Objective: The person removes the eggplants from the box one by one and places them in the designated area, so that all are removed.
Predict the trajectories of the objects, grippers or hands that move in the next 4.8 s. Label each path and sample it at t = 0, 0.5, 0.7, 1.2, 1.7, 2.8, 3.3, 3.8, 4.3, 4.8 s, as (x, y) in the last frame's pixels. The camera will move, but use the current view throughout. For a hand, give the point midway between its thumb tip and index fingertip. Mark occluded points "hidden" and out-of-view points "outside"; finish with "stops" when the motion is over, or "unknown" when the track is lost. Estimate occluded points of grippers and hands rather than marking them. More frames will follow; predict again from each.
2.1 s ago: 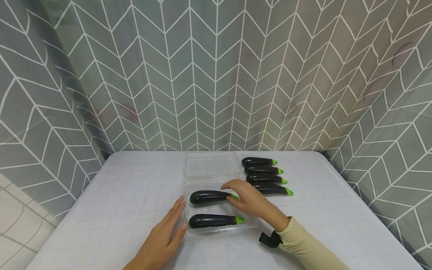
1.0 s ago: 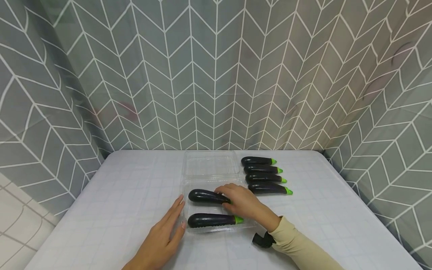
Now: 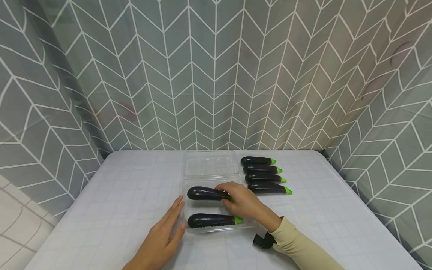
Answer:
dark purple eggplant with green stem: (209, 194) (211, 191) (212, 190) (219, 187) (230, 184) (247, 184) (257, 184) (263, 186) (269, 187) (270, 191)
right hand: (217, 197) (220, 194) (221, 192) (228, 190) (238, 188) (257, 188) (266, 189) (272, 190) (279, 190) (281, 193)

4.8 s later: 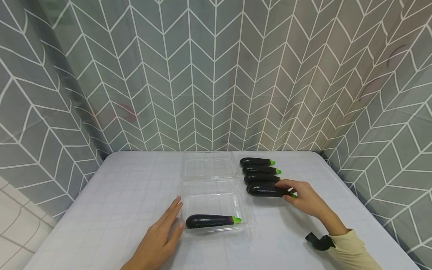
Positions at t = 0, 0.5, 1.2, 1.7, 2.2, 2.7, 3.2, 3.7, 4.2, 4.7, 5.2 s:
right hand: (280, 193) (279, 197) (278, 199) (278, 200) (279, 200) (277, 199) (264, 192) (246, 193) (228, 204) (214, 215) (212, 218)

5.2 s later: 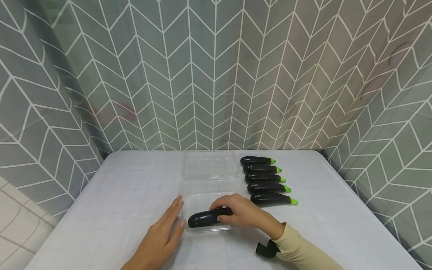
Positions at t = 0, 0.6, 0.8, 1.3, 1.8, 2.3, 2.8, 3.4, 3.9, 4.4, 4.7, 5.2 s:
dark purple eggplant with green stem: (212, 217) (212, 215) (212, 210) (213, 208) (214, 209) (212, 209) (213, 203) (221, 195) (232, 193) (241, 192) (246, 193) (252, 193)
right hand: (212, 217) (213, 215) (212, 209) (212, 207) (212, 209) (211, 212) (214, 206) (222, 198) (233, 196) (242, 196) (247, 196) (254, 196)

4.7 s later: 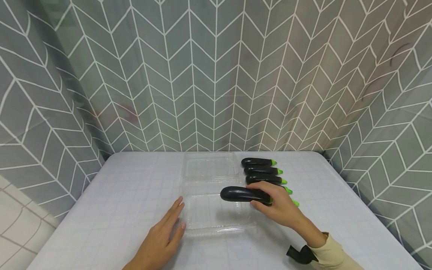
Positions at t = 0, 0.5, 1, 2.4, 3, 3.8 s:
dark purple eggplant with green stem: (246, 194) (253, 194) (261, 197) (277, 204) (278, 211) hidden
right hand: (248, 198) (255, 197) (263, 199) (281, 206) (280, 212) unknown

